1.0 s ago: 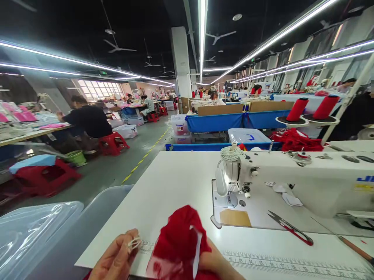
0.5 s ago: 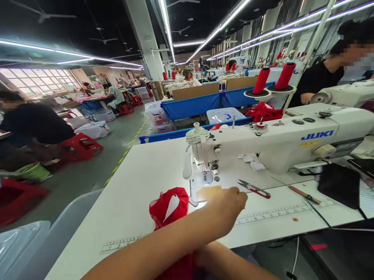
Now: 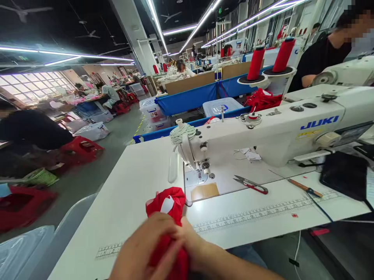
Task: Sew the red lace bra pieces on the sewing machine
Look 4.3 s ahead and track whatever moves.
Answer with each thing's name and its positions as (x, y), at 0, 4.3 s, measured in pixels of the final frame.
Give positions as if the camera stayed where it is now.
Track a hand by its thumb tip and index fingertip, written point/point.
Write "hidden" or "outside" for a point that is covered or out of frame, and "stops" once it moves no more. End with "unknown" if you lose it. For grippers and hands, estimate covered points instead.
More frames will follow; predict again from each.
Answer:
red lace bra pieces: (168, 218) (60, 254)
left hand: (176, 240)/(175, 231) outside

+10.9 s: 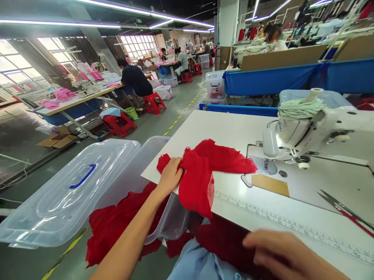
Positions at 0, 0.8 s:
red lace bra pieces: (202, 171) (262, 211)
left hand: (180, 169)/(185, 164) (233, 256)/(244, 238)
right hand: (255, 253)/(242, 248) (296, 207)/(287, 201)

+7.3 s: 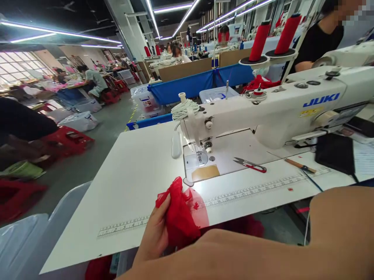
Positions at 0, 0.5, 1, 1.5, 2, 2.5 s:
red lace bra pieces: (184, 214) (186, 213) (189, 221) (189, 215) (192, 212) (189, 210)
left hand: (172, 195)/(176, 189) (177, 194)/(179, 190) (185, 209)/(190, 199) (179, 189)/(188, 190) (184, 190)/(192, 188) (181, 188)/(187, 185)

